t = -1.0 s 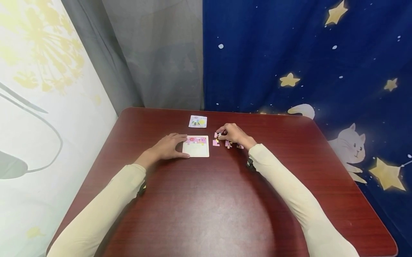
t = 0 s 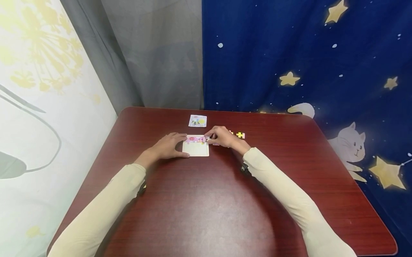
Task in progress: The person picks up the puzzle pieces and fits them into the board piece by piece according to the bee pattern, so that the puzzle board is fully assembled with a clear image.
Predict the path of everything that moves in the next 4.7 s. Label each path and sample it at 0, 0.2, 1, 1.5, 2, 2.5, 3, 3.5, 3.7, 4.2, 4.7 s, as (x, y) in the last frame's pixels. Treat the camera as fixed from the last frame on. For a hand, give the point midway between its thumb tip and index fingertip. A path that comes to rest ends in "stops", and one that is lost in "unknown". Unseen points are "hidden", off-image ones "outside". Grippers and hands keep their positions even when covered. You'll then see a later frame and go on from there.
pink puzzle piece with bee tail: (207, 139) (202, 141) (189, 144) stops
right hand: (202, 139) (198, 141) (186, 144) (184, 145) (184, 145) (184, 146) (184, 145) (188, 143) (193, 141) (208, 133) (221, 131)

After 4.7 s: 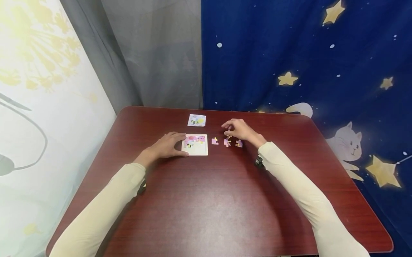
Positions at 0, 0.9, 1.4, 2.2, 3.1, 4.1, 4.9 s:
puzzle piece with blue wing and bee stripes: (229, 133) (228, 133) (226, 131) (213, 136) (201, 141) (195, 143) (195, 144)
right hand: (220, 130) (225, 134) (223, 132) (208, 137) (197, 140) (191, 144) (191, 144)

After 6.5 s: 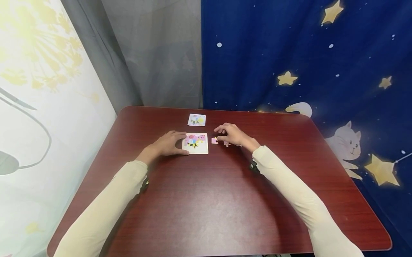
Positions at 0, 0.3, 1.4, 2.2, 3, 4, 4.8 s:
puzzle piece with yellow bee face: hidden hidden (239, 133) (236, 132) (223, 134) (211, 139) (201, 142)
right hand: (212, 135) (217, 134) (236, 133) (233, 133) (220, 134) (206, 139) (198, 143)

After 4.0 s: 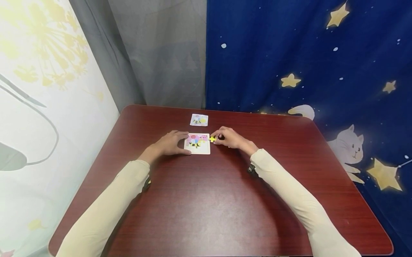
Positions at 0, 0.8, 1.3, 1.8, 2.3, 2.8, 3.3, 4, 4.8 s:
puzzle piece with yellow bee face: (213, 139) (204, 142) stops
pink corner puzzle piece: (217, 141) (217, 141) (217, 141) (217, 141) (217, 141) (217, 141) (217, 141) (216, 142) (208, 143)
right hand: (209, 140) (200, 143) (198, 144) (199, 144) (200, 144) (200, 143) (209, 140) (211, 142) (202, 143)

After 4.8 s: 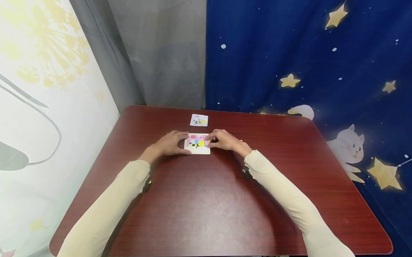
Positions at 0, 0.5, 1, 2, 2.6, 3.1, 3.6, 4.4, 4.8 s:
pink corner puzzle piece: (208, 143) (201, 144) (195, 146) (190, 149) stops
right hand: (202, 143) (196, 145) (190, 146) (185, 150) (184, 150) (185, 149) stops

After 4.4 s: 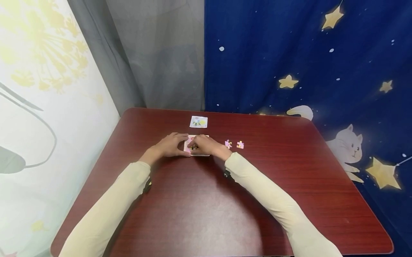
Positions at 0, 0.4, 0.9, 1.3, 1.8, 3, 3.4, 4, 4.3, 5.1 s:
right hand: (185, 150) (187, 150) (188, 149) (188, 148) (188, 146) (191, 144) (199, 141) (213, 137) (218, 138) (223, 144)

